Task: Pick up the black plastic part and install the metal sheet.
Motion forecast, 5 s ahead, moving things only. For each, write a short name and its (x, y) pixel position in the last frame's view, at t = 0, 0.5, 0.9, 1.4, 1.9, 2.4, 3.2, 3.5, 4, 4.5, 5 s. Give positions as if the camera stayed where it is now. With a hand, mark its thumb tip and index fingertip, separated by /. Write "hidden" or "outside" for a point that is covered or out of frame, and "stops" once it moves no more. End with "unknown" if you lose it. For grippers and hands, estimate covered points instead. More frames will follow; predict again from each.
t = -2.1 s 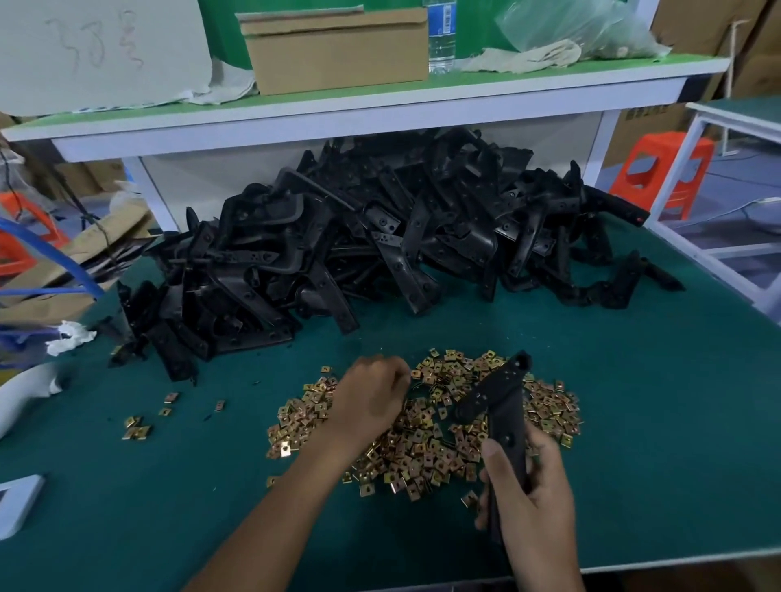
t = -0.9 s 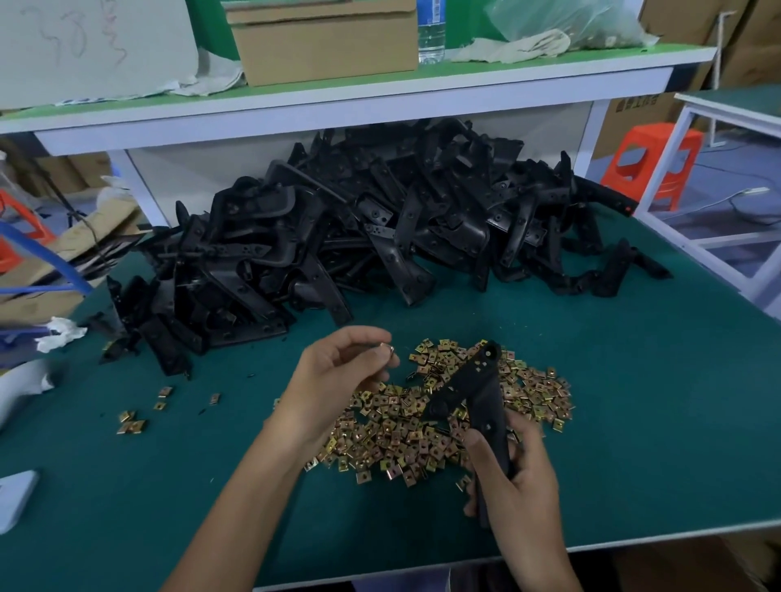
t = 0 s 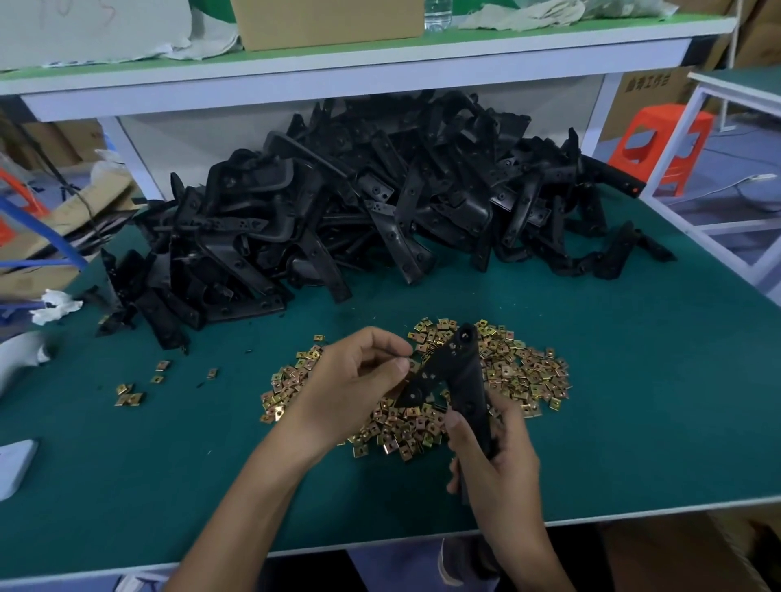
small brass sheet metal clip: (412, 365) (413, 365) (413, 367) (420, 371) (439, 372) (445, 369) (442, 372) (436, 373) (422, 380) (420, 383) (418, 387)
small brass sheet metal clip: hidden hidden hidden hidden hidden hidden (384, 332) (407, 326) (438, 330) (437, 337) (450, 356)
left hand: (403, 362)/(410, 354) (403, 362)/(409, 355) (401, 363)/(407, 358) (410, 370)/(417, 365) (394, 347)/(408, 346) (352, 337)/(360, 340) (386, 328)/(386, 326) (405, 324)/(423, 303) (434, 331)/(442, 316) (435, 334)/(439, 318) (450, 346)/(452, 325)

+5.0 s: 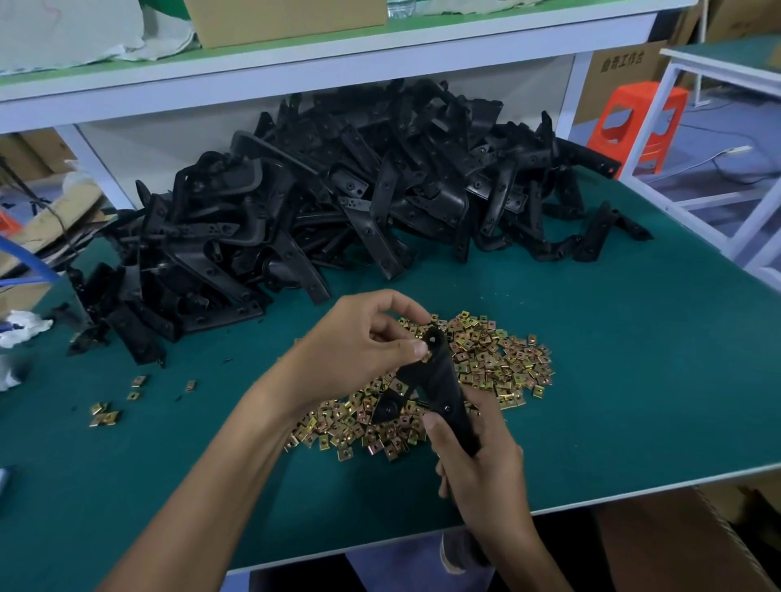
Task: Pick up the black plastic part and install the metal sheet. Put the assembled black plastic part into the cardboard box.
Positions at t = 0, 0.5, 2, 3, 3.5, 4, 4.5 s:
black angled plastic part: (442, 385) (448, 381) outside hidden hidden hidden hidden
black angled plastic part: (290, 253) (290, 253) hidden (373, 264) (536, 386) (460, 406) (440, 408)
small brass sheet metal clip: hidden hidden hidden hidden hidden (303, 350) (394, 357)
left hand: (425, 343)/(427, 321) (395, 329)/(403, 310) (427, 393)/(427, 384) (382, 333)/(387, 343) (351, 362)/(354, 372) (305, 335)/(300, 341) (390, 359)/(396, 349)
right hand: (430, 420)/(442, 396) (437, 421)/(452, 392) outside (455, 423)/(453, 410) (499, 406)/(497, 392) (448, 434)/(457, 410) (433, 435)/(444, 404)

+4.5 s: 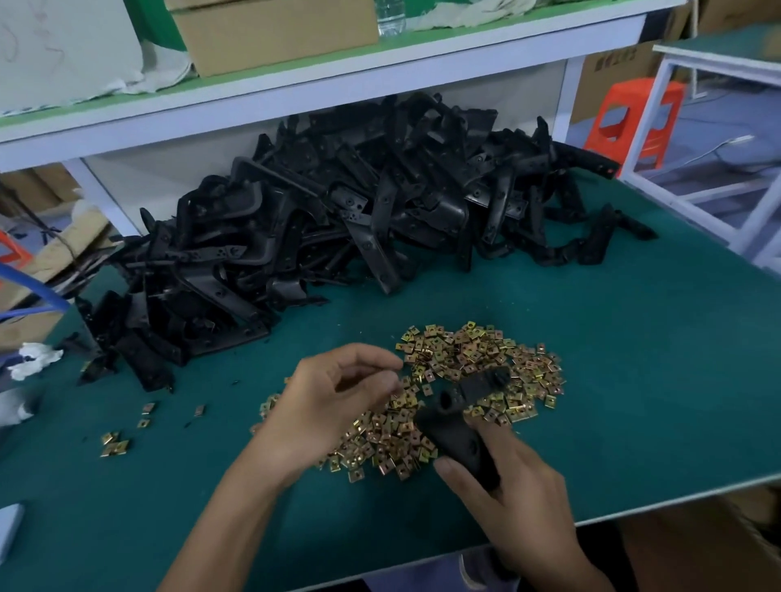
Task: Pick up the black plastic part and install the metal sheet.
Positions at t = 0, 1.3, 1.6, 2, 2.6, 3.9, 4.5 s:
black angled plastic part: (449, 427) (417, 441) (423, 440) (415, 444) (412, 433) (420, 436) (419, 437)
small brass sheet metal clip: (400, 376) (384, 413) (389, 421) (381, 430) (388, 416) hidden hidden
small brass sheet metal clip: hidden hidden hidden hidden (319, 375) (416, 380) (416, 388)
left hand: (396, 378)/(402, 368) (376, 411)/(383, 405) (402, 443)/(390, 405) (398, 444)/(383, 414) (313, 374)/(318, 369) (411, 372)/(420, 375) (412, 382)/(420, 387)
right hand: (443, 454)/(454, 420) (425, 471)/(435, 425) stops

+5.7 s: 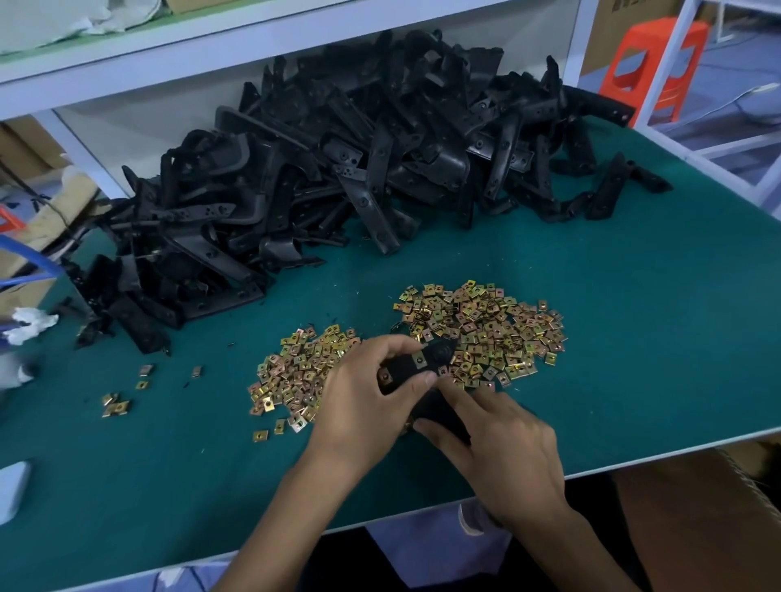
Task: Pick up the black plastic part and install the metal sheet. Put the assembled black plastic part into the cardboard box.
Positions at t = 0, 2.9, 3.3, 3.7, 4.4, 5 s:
black angled plastic part: (251, 212) (372, 256) (455, 384) (452, 367) stops
left hand: (429, 372)/(423, 354) (351, 263)/(365, 256) (371, 338)/(381, 336) (323, 321)/(331, 326) (339, 321)/(332, 328) (342, 317)/(338, 320)
right hand: (424, 417)/(440, 383) (469, 390)/(470, 361) (430, 411)/(444, 356) (439, 406)/(492, 320) (442, 413)/(466, 345) (449, 411)/(466, 346)

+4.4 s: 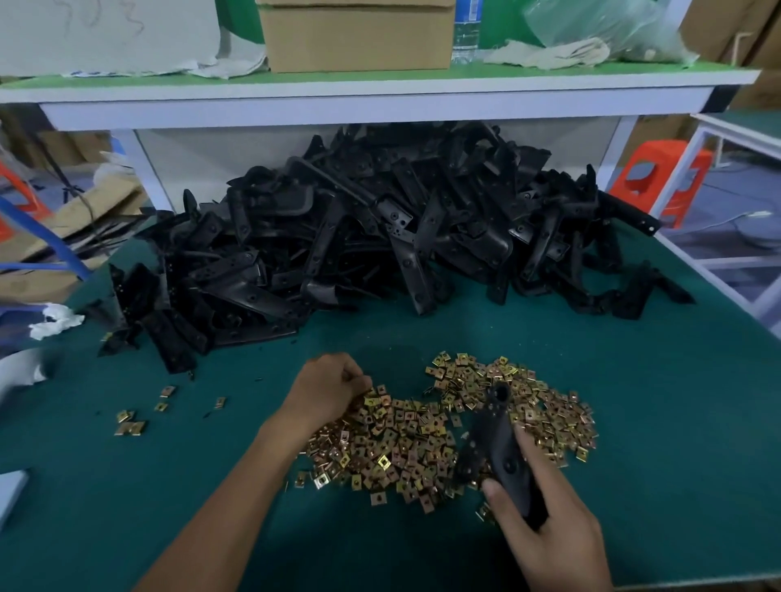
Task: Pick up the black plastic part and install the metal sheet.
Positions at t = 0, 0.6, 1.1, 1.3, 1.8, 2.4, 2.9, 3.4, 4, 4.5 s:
black angled plastic part: (500, 449) (499, 446) (501, 443) (500, 443) (490, 440) stops
small brass sheet metal clip: hidden (371, 381) (422, 395) (449, 430) (450, 428) (459, 441) (447, 427) (217, 391) (210, 404) (204, 415)
left hand: (371, 375)/(363, 381) (374, 371)/(370, 373) (410, 395)/(410, 386) (432, 430)/(437, 421) (429, 428)/(441, 418) (435, 432)/(445, 422) (422, 428)/(428, 417) (225, 388)/(225, 375) (216, 386)/(211, 384) (388, 380)/(380, 388)
right hand: (477, 497)/(509, 429) (480, 495)/(506, 429) (486, 482)/(522, 424) (486, 485)/(519, 427) (485, 490)/(513, 431) (484, 490)/(503, 430) (484, 490)/(507, 429) (490, 497)/(511, 431) (483, 493)/(507, 435) (483, 491)/(510, 433)

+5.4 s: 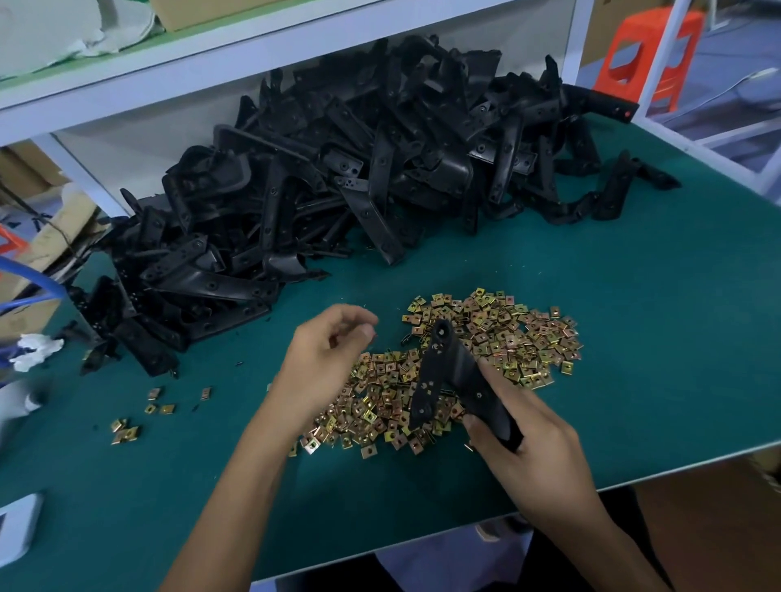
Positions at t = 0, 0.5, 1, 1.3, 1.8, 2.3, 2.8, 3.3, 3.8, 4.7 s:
small brass sheet metal clip: (371, 327) (398, 393) (409, 382) (409, 380) (419, 394) stops
small brass sheet metal clip: hidden hidden hidden hidden hidden hidden hidden (335, 351) (355, 320) (412, 348)
left hand: (365, 328)/(375, 322) (390, 384)/(403, 388) (394, 387)/(407, 373) (397, 384)/(410, 370) (416, 388)/(415, 357) (418, 391)/(414, 365) (376, 351)/(382, 351) (338, 339)/(336, 346) (361, 318)/(364, 320) (405, 348)/(413, 344)

